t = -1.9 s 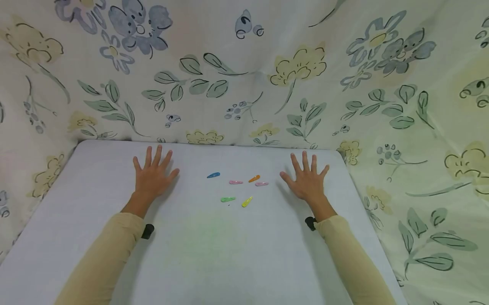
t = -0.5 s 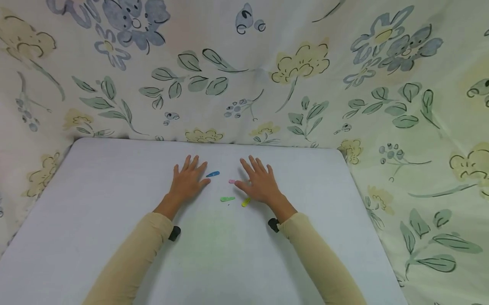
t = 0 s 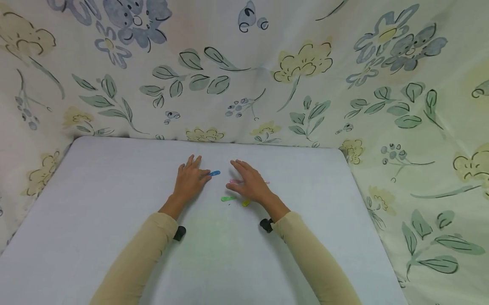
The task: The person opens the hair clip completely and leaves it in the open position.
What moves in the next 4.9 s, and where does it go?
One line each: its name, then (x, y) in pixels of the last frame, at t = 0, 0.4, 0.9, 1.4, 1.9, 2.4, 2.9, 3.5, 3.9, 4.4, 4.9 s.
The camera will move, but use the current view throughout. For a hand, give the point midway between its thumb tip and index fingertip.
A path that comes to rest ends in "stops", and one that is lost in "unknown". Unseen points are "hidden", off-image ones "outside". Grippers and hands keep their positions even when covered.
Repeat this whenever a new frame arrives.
blue hair clip: (214, 174) (214, 173) (214, 173) (222, 175) (226, 175) (228, 174) stops
left hand: (209, 175) (210, 175) (209, 173) (216, 177) (220, 175) stops

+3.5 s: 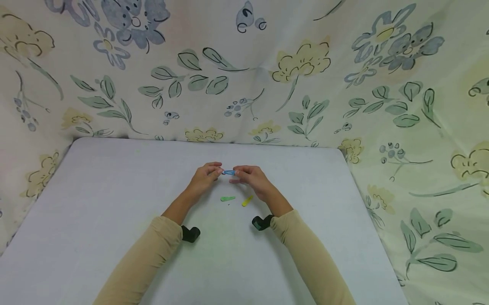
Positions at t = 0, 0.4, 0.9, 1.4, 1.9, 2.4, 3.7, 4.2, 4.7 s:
blue hair clip: (229, 173) (229, 173) (229, 172) (230, 174) (229, 173) (222, 177) stops
left hand: (221, 172) (221, 173) (222, 172) (222, 173) (221, 173) (216, 176) (216, 179) (227, 180) (227, 182)
right hand: (233, 172) (233, 172) (233, 172) (234, 175) (234, 175) (241, 173) (245, 179) stops

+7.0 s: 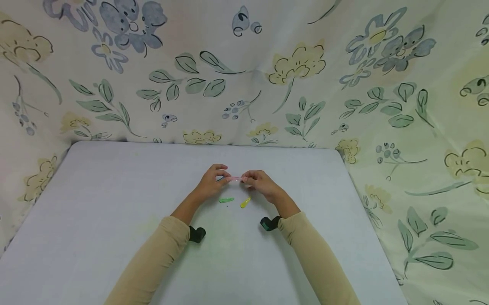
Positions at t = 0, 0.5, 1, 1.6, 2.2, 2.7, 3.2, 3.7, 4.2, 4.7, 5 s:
green hair clip: (226, 200) (226, 200) (226, 200) (226, 200) (227, 200) (227, 200) (228, 198) (230, 195) (230, 191) stops
left hand: (230, 179) (230, 178) (227, 181) (224, 184) (220, 198) (221, 201) (221, 200) (223, 195) (224, 191) stops
right hand: (241, 181) (241, 179) (241, 179) (241, 183) (239, 191) (236, 196) (233, 197) (234, 196) (236, 191) stops

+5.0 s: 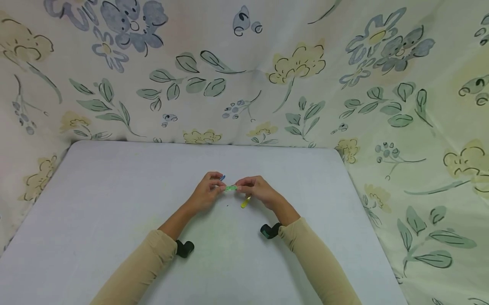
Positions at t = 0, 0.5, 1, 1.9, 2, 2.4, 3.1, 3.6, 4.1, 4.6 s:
left hand: (224, 189) (225, 188) (225, 189) (221, 192) (220, 192) (224, 192) (239, 205) stops
right hand: (235, 189) (237, 189) (237, 190) (244, 188) (246, 188) (251, 190) (252, 196) (251, 199) stops

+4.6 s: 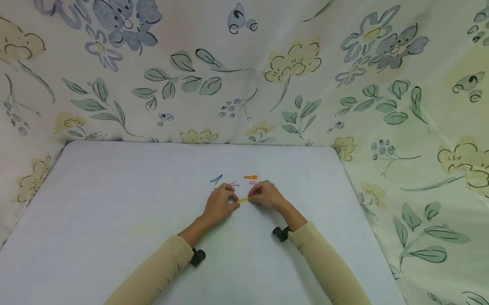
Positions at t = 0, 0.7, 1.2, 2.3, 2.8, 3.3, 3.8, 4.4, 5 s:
left hand: (239, 205) (236, 198) (236, 197) (236, 195) (235, 194) (238, 197) (240, 198) (242, 186) (248, 184)
right hand: (249, 199) (246, 199) (246, 197) (246, 196) (247, 197) (251, 196) (254, 196) (262, 186) (264, 184)

